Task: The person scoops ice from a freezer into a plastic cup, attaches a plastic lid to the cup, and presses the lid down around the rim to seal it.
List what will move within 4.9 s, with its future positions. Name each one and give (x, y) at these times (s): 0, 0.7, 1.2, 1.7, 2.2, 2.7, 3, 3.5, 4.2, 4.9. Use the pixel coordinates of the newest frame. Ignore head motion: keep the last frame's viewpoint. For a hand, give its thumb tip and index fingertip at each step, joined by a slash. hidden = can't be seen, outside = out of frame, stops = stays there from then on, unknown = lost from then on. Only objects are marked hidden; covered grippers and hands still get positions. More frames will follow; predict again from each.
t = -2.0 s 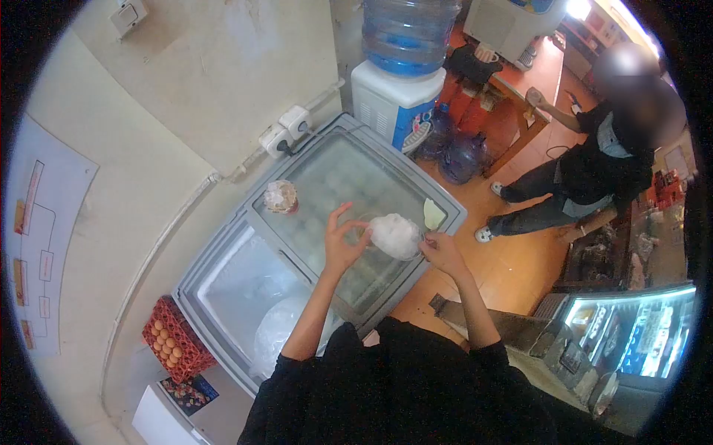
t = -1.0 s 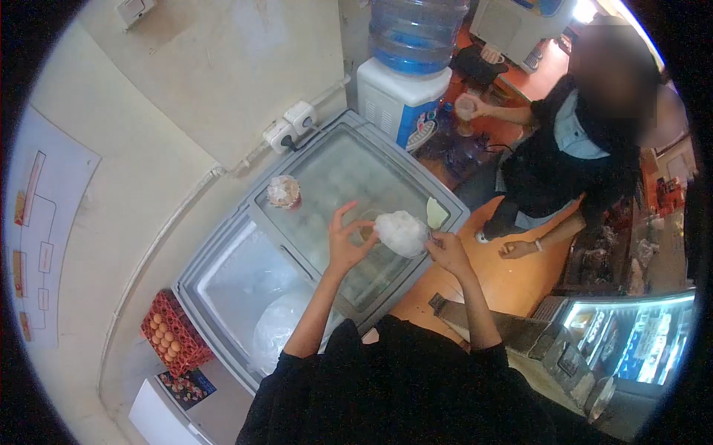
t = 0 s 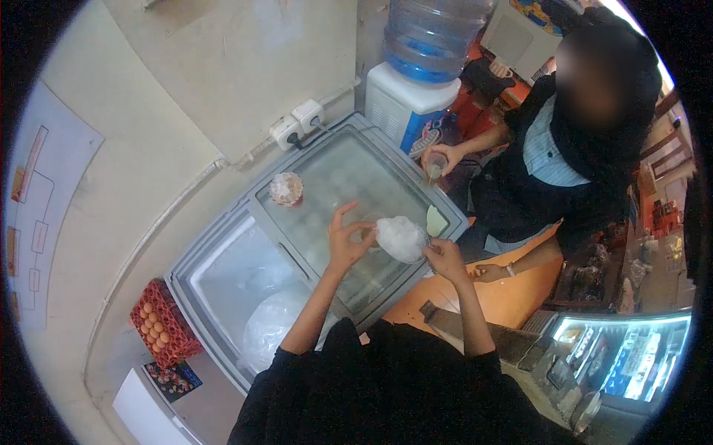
metal ice scoop: (405, 240) (406, 239) (408, 237) (406, 239) (406, 238) (406, 237) (407, 238) (406, 237) (411, 239) (372, 274)
left hand: (373, 233)/(370, 225) (375, 230)/(369, 224) (373, 228)/(370, 221) (375, 226)/(369, 220) (373, 226)/(369, 221) (369, 226)/(367, 223) (374, 226)/(372, 222) (372, 224)/(368, 219) (365, 230)/(367, 224) (251, 289)/(248, 292)
right hand: (423, 250)/(430, 255) (426, 248)/(431, 253) (429, 247)/(433, 252) (428, 247)/(431, 252) (426, 247)/(431, 250) (427, 247)/(435, 252) (427, 247)/(434, 251) (426, 245)/(433, 251) (429, 250)/(437, 254) (391, 291)/(401, 292)

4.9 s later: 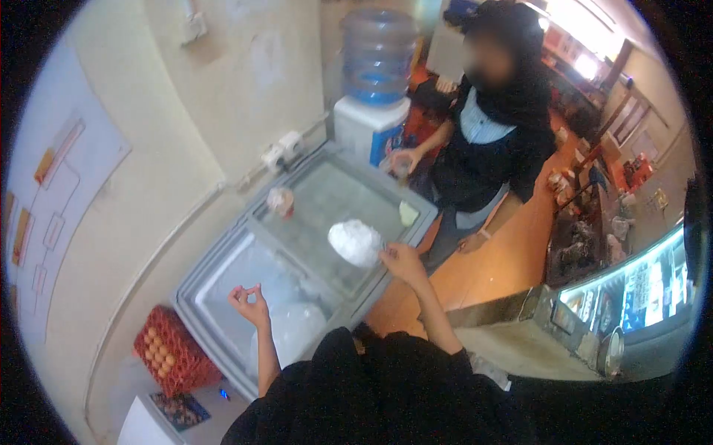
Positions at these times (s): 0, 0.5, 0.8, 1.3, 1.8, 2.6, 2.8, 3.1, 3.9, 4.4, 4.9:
metal ice scoop: (360, 245) (300, 313) (292, 329) (295, 329) (338, 306) (385, 238) (386, 234) (383, 230) (377, 220) (373, 217) (377, 212)
left hand: (256, 287)/(254, 290) (236, 354)/(236, 353) (240, 351)/(236, 356) (227, 351)/(225, 349) (235, 341)/(236, 339) (357, 247)/(339, 213) (362, 244)/(341, 208) (364, 242)/(345, 205) (370, 239)/(363, 202) (372, 240)/(356, 198) (373, 226)/(360, 204)
right hand: (378, 255)/(387, 258) (320, 324)/(330, 325) (312, 340)/(324, 340) (316, 341)/(325, 342) (358, 315)/(365, 320) (404, 247)/(409, 254) (405, 241)/(411, 248) (401, 236)/(408, 243) (391, 217)/(401, 220) (384, 214)/(396, 213) (387, 210)/(399, 209)

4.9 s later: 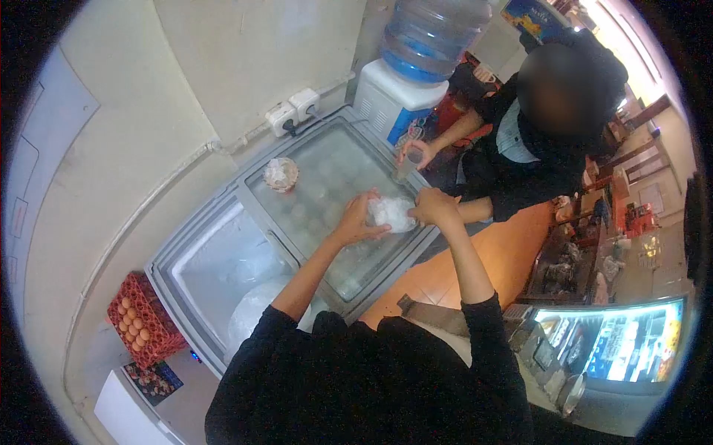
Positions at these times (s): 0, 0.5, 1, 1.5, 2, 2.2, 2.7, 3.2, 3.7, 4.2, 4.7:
metal ice scoop: (396, 214) (402, 215) (405, 216) (410, 222) (421, 240) (423, 236) (398, 265) (338, 307) (411, 317) (323, 274) (232, 274)
left hand: (388, 229)/(377, 197) (385, 227)/(374, 195) (384, 228)/(374, 195) (368, 199)/(362, 189) (384, 226)/(380, 205) (365, 231)/(360, 215) (273, 303)/(272, 299) (255, 332)/(253, 328) (345, 270)/(343, 258) (282, 273)/(273, 265) (220, 332)/(216, 326)
right hand: (409, 214)/(421, 215) (416, 216)/(427, 204) (422, 214)/(435, 213) (423, 228)/(433, 236) (431, 246)/(447, 256) (431, 241)/(445, 250) (411, 269)/(419, 279) (359, 310)/(368, 320) (425, 328)/(426, 337) (351, 279)/(358, 282) (244, 274)/(247, 270)

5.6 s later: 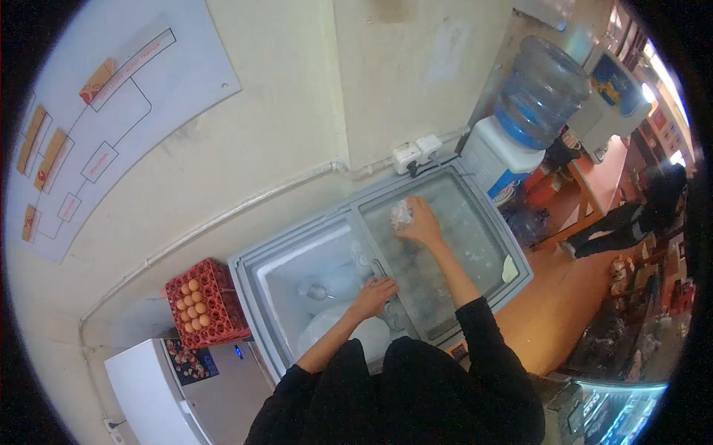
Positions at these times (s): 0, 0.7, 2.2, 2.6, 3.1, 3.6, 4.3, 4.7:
printed plastic cup of iced drink: (403, 216) (430, 251) (556, 416) (594, 371) (623, 293) (645, 281) (663, 278) (662, 283)
sliding glass freezer lid: (439, 249) (384, 284) (377, 298) stops
left hand: (382, 300)/(395, 289) (339, 318)/(349, 310) (342, 320)/(337, 294) (555, 376)/(571, 351) (612, 313)/(617, 296) (638, 292)/(640, 277) (661, 283)/(660, 278) (663, 288)/(664, 284)
right hand: (398, 232)/(407, 201) (423, 270)/(439, 233) (548, 429)/(575, 408) (588, 383)/(608, 364) (629, 300)/(644, 287) (650, 280)/(660, 273) (665, 277)/(671, 273) (670, 280)/(676, 276)

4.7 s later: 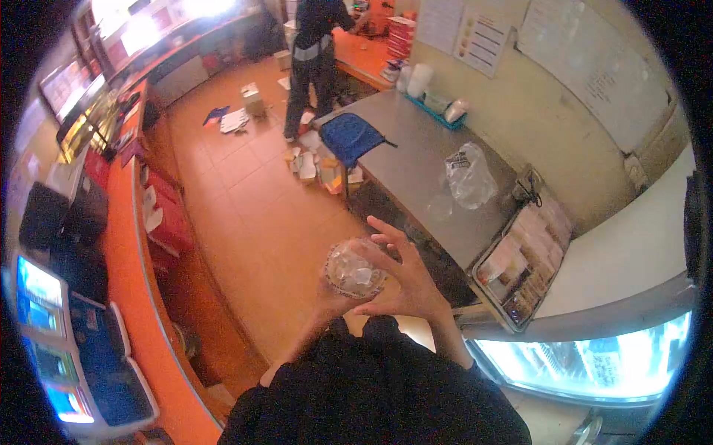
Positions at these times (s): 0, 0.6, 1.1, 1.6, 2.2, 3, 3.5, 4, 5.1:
printed plastic cup of iced drink: (355, 269) (372, 209) (371, 204) (324, 275) (251, 421) (191, 433) (191, 436) stops
clear plastic cup lid: (439, 207) (435, 206) (375, 153) (323, 272) (246, 433) (188, 435) stops
left hand: (379, 294)/(361, 253) (388, 219)/(373, 203) (395, 204)/(359, 190) (358, 271)/(294, 258) (276, 401)/(228, 414) (200, 425)/(189, 436) (198, 437)/(191, 440) outside/(192, 444) (194, 444)/(195, 443)
right hand: (363, 311)/(354, 252) (439, 223)/(427, 199) (389, 167)/(367, 145) (352, 291)/(314, 271) (277, 425)/(241, 430) (189, 434)/(179, 430) (193, 437)/(179, 427) (192, 441)/(177, 432) (179, 439)/(182, 429)

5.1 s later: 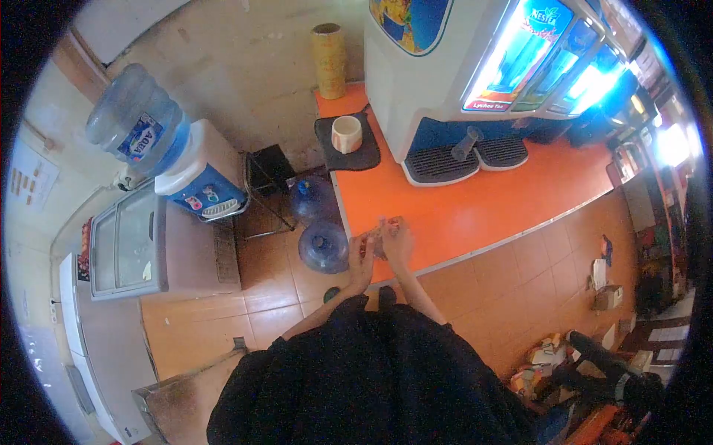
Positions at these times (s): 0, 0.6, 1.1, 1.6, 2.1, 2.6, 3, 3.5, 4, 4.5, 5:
printed plastic cup of iced drink: (380, 243) (388, 241) (384, 242) (387, 225) (366, 256) (303, 290) (281, 294) (295, 309) (297, 303) (302, 301) (303, 303)
clear plastic cup lid: (381, 238) (389, 238) (385, 239) (387, 222) (365, 253) (303, 289) (281, 293) (295, 308) (296, 302) (301, 300) (302, 302)
left hand: (371, 241)/(370, 236) (384, 233)/(384, 222) (394, 254)/(387, 229) (401, 239)/(383, 216) (387, 270)/(353, 234) (331, 304)/(295, 258) (309, 313)/(278, 263) (330, 317)/(296, 277) (335, 318)/(300, 268) (339, 311)/(310, 272) (336, 311)/(311, 274)
right hand: (382, 219)/(391, 223) (403, 224)/(393, 223) (377, 257)/(391, 219) (379, 251)/(398, 200) (364, 296)/(367, 222) (297, 329)/(281, 260) (277, 327)/(256, 266) (268, 311)/(276, 278) (289, 278)/(279, 268) (303, 285)/(292, 282) (300, 287)/(283, 271)

